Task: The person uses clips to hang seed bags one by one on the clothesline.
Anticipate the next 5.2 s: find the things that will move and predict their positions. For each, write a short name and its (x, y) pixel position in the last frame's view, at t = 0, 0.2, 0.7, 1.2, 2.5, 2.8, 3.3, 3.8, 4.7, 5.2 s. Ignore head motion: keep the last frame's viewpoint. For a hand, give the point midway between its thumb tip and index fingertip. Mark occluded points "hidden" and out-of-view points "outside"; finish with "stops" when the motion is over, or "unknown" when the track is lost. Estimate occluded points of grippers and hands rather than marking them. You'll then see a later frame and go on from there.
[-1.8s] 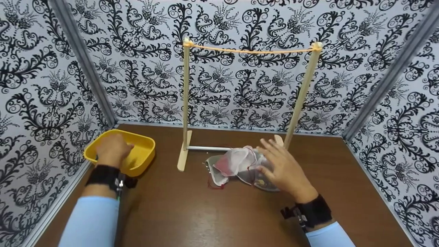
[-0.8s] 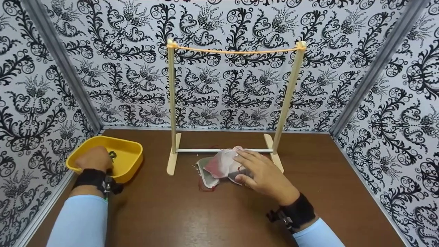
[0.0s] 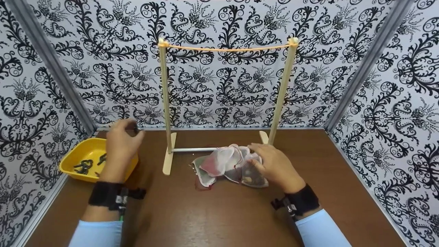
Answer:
mesh bag of dark seeds: (253, 174) (253, 174) (254, 172) (253, 173) (256, 157) (256, 138) (246, 96) (238, 81) (240, 81) (236, 88)
dark green clip: (134, 128) (155, 131) (196, 145) (207, 153) (208, 152) (205, 133) (211, 57) (224, 44) (232, 57) (229, 65)
left hand: (140, 128) (159, 132) (198, 146) (209, 156) (205, 153) (202, 132) (207, 56) (222, 40) (233, 52) (229, 59)
right hand: (249, 155) (254, 154) (261, 158) (260, 159) (258, 146) (258, 124) (251, 80) (244, 63) (245, 60) (241, 69)

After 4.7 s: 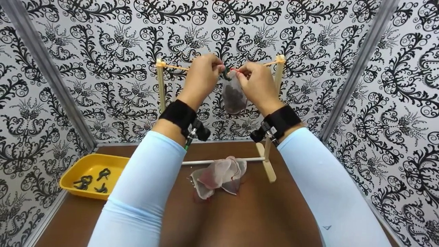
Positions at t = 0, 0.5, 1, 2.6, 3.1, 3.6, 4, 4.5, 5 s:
mesh bag of dark seeds: (234, 95) (231, 102) (223, 112) stops
dark green clip: (226, 73) (224, 81) (224, 91) stops
left hand: (225, 69) (221, 76) (195, 106) (107, 179) (105, 182) (109, 178) (113, 179) (117, 182) (115, 184)
right hand: (237, 76) (233, 84) (232, 101) (271, 173) stops

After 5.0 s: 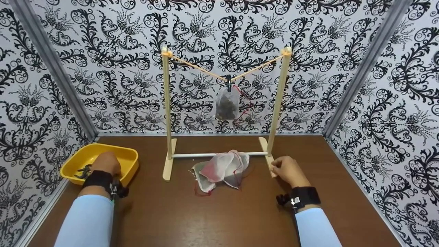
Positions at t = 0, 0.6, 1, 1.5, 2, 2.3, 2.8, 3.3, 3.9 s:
dark green clip: hidden (120, 168) (122, 170) (118, 151) (150, 135) (179, 140) (186, 145) (188, 147) (191, 149)
left hand: (117, 174) (117, 175) (116, 177) (118, 160) (148, 140) (175, 142) (181, 148) (183, 151) (185, 152)
right hand: (273, 168) (273, 168) (273, 168) (273, 168) (273, 168) (273, 168) (271, 165) (236, 153) (230, 161)

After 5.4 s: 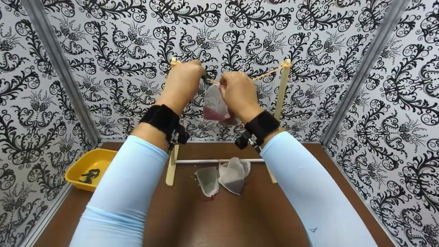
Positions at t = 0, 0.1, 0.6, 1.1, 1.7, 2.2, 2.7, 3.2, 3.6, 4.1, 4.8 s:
dark green clip: (206, 78) (207, 82) (210, 87) stops
dark green clip: hidden hidden hidden hidden hidden hidden hidden hidden hidden (126, 152) (166, 139)
left hand: (203, 79) (204, 81) (204, 87) (205, 90) (188, 102) (142, 141) unknown
right hand: (221, 88) (221, 87) (220, 88) (219, 93) (245, 97) (277, 146) (275, 178) stops

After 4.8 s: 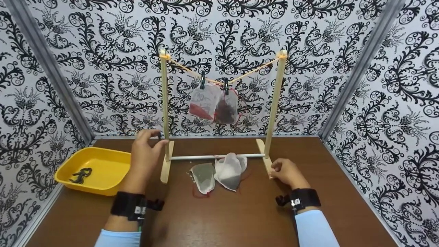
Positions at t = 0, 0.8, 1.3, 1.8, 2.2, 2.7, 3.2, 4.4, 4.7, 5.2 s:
mesh bag of green seeds: (203, 178) (203, 178) (203, 178) (203, 178) (203, 178) (203, 178) (203, 178) (205, 169) (200, 168) (181, 134)
dark green clip: (157, 136) (192, 145) (195, 151) (199, 152) (211, 159) (221, 160) (228, 156) (232, 156) (237, 149) (236, 109)
left hand: (165, 138) (195, 145) (196, 150) (198, 152) (209, 157) (222, 160) (217, 167) (211, 176) (199, 161) (177, 125)
right hand: (273, 174) (273, 174) (272, 172) (249, 161) (227, 158) (218, 162) (224, 157) (235, 154) (239, 147) (239, 109)

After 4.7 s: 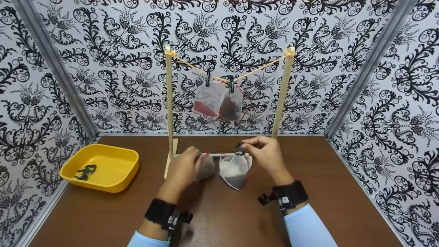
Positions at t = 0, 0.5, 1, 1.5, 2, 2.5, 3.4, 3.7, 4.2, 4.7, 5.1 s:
mesh bag of green seeds: (204, 167) (186, 132) (188, 97) (196, 92) (198, 101) (202, 106) stops
dark green clip: (241, 148) (241, 107) (213, 68) (199, 66) (202, 77) (206, 83) stops
left hand: (204, 159) (182, 123) (184, 80) (191, 72) (193, 85) (188, 101) (103, 168) (98, 178) (103, 177) (104, 174) (110, 171)
right hand: (244, 146) (245, 107) (216, 66) (198, 61) (204, 68) (257, 114) (276, 171) stops

